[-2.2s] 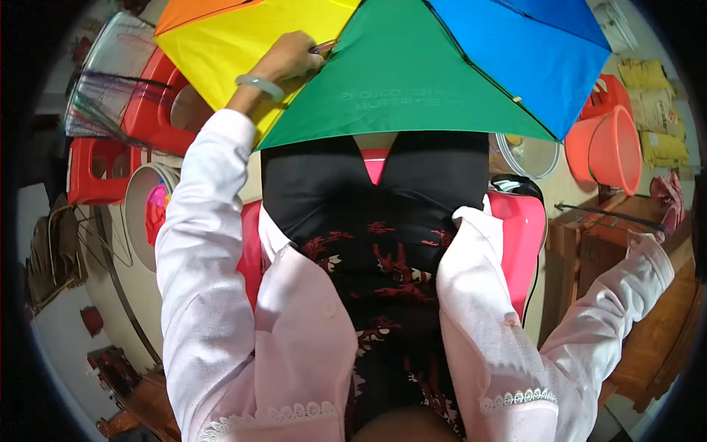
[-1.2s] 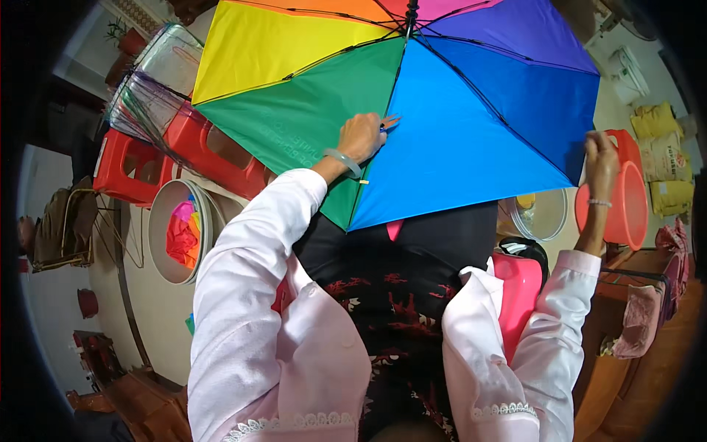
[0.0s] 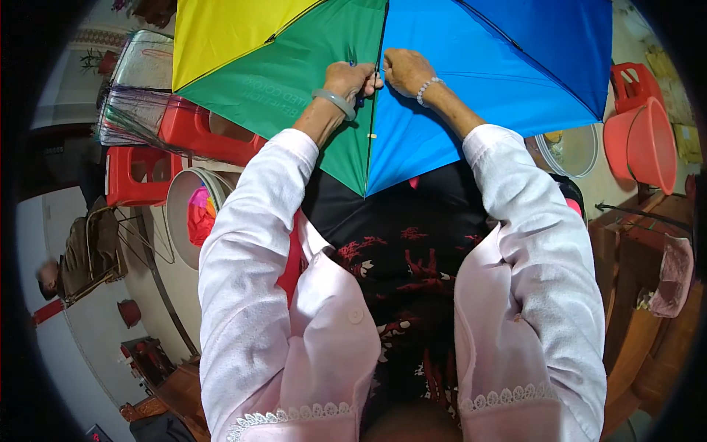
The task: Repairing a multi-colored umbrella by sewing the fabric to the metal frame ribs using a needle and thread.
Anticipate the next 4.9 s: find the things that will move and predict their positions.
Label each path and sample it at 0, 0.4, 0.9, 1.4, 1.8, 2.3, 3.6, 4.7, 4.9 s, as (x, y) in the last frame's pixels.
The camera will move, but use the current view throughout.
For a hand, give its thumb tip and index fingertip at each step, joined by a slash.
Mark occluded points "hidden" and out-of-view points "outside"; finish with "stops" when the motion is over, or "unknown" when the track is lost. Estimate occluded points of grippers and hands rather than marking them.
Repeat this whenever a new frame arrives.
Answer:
rainbow umbrella: (387, 66) (395, 61) (381, 61) (372, 61) (361, 61) (347, 61) (372, 58) (378, 80) (378, 81)
blue thread snips: (352, 62) (363, 55) (340, 73) (334, 77) (322, 85) (316, 87) (340, 63) (338, 74) (338, 73)
sewing needle with dark thread: (382, 69) (389, 63) (374, 63) (362, 62) (350, 63) (339, 66) (414, 22) (371, 64) (371, 65)
left hand: (374, 65)/(377, 74) (381, 58)/(383, 66) (349, 62)/(356, 68) (342, 62)/(347, 67) (330, 70)/(336, 73) (325, 74)/(333, 78) (356, 64)/(358, 72) stops
right hand: (389, 67)/(390, 66) (394, 59)/(395, 60) (386, 67)/(381, 59) (373, 66)/(367, 57) (359, 67)/(356, 59) (347, 69)/(342, 64) (425, 18)/(428, 22) (375, 59)/(376, 70) (379, 58)/(380, 66)

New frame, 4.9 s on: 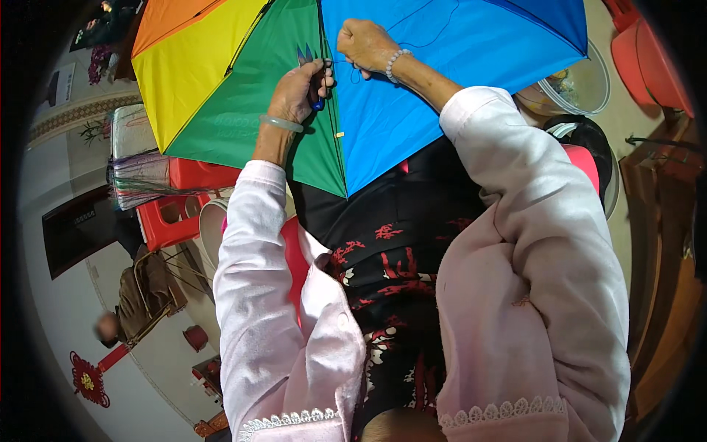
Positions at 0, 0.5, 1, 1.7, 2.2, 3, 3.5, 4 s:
sewing needle with dark thread: (337, 52) (339, 62) (334, 59) (337, 58) (328, 52) (335, 31) (336, 14) (348, 26)
left hand: (320, 62)/(329, 67) (318, 64)/(325, 68) (323, 62)/(327, 69) (324, 59)/(330, 67) (322, 62)/(330, 67) (321, 61)/(328, 65) (315, 61)/(321, 62) (322, 61)/(328, 53)
right hand: (340, 43)/(347, 49) (347, 52)/(352, 42) (348, 57)/(345, 53) (344, 53)/(348, 51) (333, 34)/(334, 39) (339, 15)/(344, 21) outside/(347, 9) (350, 15)/(350, 22)

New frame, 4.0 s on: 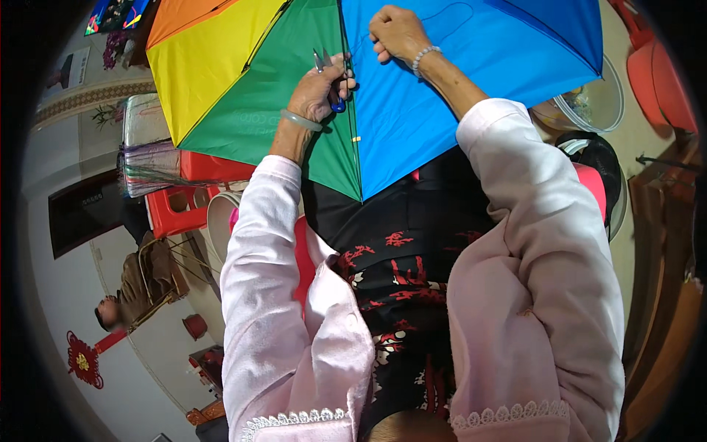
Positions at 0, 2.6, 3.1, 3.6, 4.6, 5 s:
rainbow umbrella: (370, 66) (363, 42) (365, 45) (364, 46) (360, 55) (362, 59)
sewing needle with dark thread: (370, 32) hidden hidden hidden outside (338, 48)
left hand: (341, 64)/(348, 57) (363, 69)/(357, 69) (352, 65)/(357, 70) (349, 70)/(357, 72) (346, 68)/(355, 70) (345, 66)/(351, 68)

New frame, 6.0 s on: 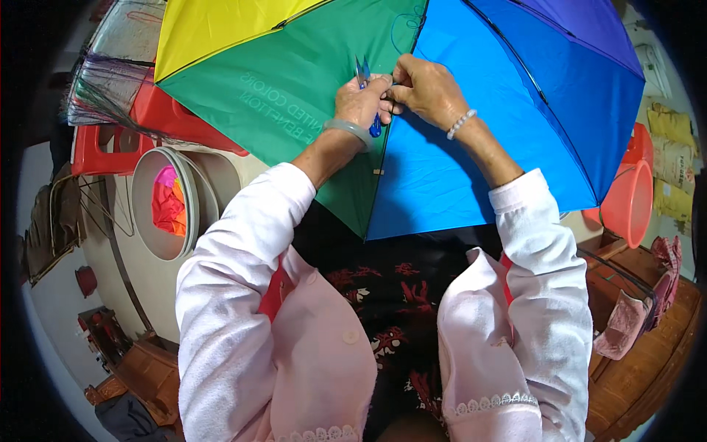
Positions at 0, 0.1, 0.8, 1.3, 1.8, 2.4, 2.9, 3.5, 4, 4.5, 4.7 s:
rainbow umbrella: (409, 97) (409, 96) (406, 97) (407, 99) (402, 99) (399, 111) (397, 114) (389, 108) (390, 113) (384, 113) (392, 113)
blue thread snips: (366, 85) (367, 83) (364, 84) (363, 85) (354, 88) (347, 91) (341, 89) (337, 93) (338, 92) (339, 91) (350, 88)
sewing needle with dark thread: (388, 80) (384, 71) (397, 80) (397, 81) (397, 79) (405, 77) (391, 77) (390, 78) (401, 59) (398, 66) (396, 69)
left hand: (389, 77)/(389, 83) (388, 76)/(389, 83) (385, 75)/(386, 84) (386, 80)/(385, 89) (370, 75)/(378, 85) (365, 82)/(369, 91) (361, 79)/(364, 88) (355, 79)/(359, 88) (354, 77)/(358, 85) (356, 80)/(360, 90) (365, 80)/(367, 92)
right hand: (395, 85)/(406, 81) (395, 83)/(405, 77) (406, 77)/(409, 76) (407, 77)/(411, 79) (407, 79)/(409, 76) (417, 68)/(416, 74) (396, 79)/(393, 79) (400, 73)/(393, 74) (420, 46)/(413, 59) (470, 23)/(466, 29) (475, 25)/(474, 24)

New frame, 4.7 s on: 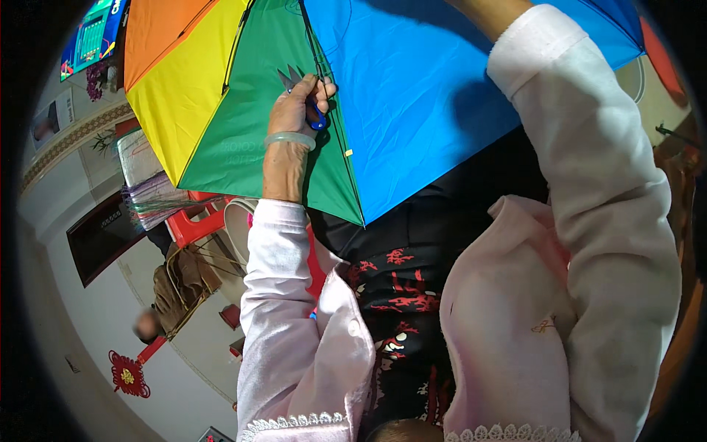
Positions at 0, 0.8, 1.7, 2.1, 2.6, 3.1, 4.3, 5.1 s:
rainbow umbrella: (359, 83) (357, 86) (354, 89) (357, 85) (353, 84) (353, 83) (344, 58) (339, 48)
blue thread snips: (302, 94) (294, 102) (298, 101) (298, 98) (298, 99) (302, 96) (321, 70) (325, 63)
sewing needle with dark thread: (315, 51) (317, 66) (318, 69) (320, 66) (323, 68) (320, 73) (346, 72) (357, 62)
left hand: (309, 77)/(319, 84) (297, 82)/(309, 83) (297, 80)/(308, 82) (298, 77)/(309, 81) (301, 77)/(315, 80) (306, 75)/(319, 79) (330, 63)/(341, 65) (328, 63)/(347, 66)
right hand: outside (329, 53)/(327, 59) (326, 56)/(330, 64) (338, 64)/(339, 65) (340, 61)/(344, 64) (333, 65)/(342, 69) (345, 67)/(354, 73) (356, 57)/(364, 63)

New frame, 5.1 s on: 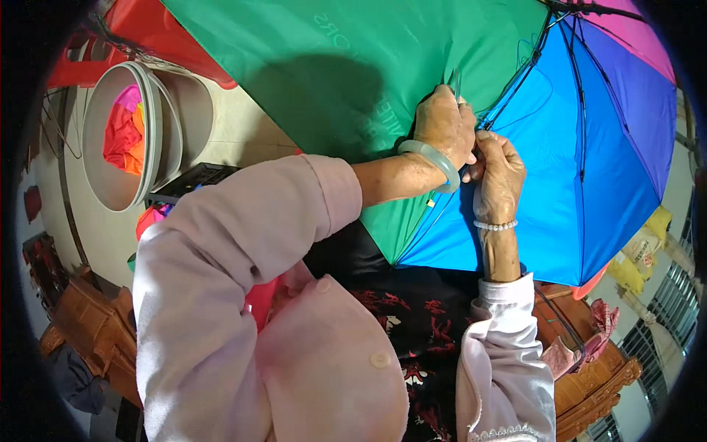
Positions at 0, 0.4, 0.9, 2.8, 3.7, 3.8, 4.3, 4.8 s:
rainbow umbrella: (486, 110) (487, 108) (489, 106) (482, 104) (466, 104) (465, 105) (460, 96) (461, 94)
blue thread snips: (457, 91) (465, 93) (474, 96) (466, 78) (440, 78) (437, 78) (434, 66) (413, 78)
sewing needle with dark thread: (477, 131) (481, 131) (484, 133) hidden (460, 97) (456, 94) (463, 89) (466, 94)
left hand: (467, 102)/(461, 114) (472, 109)/(464, 113) (479, 112)/(468, 116) (473, 98)/(462, 98) (456, 87)/(450, 95) (456, 87)/(450, 95) (451, 79)/(444, 88) (437, 76)/(432, 81)

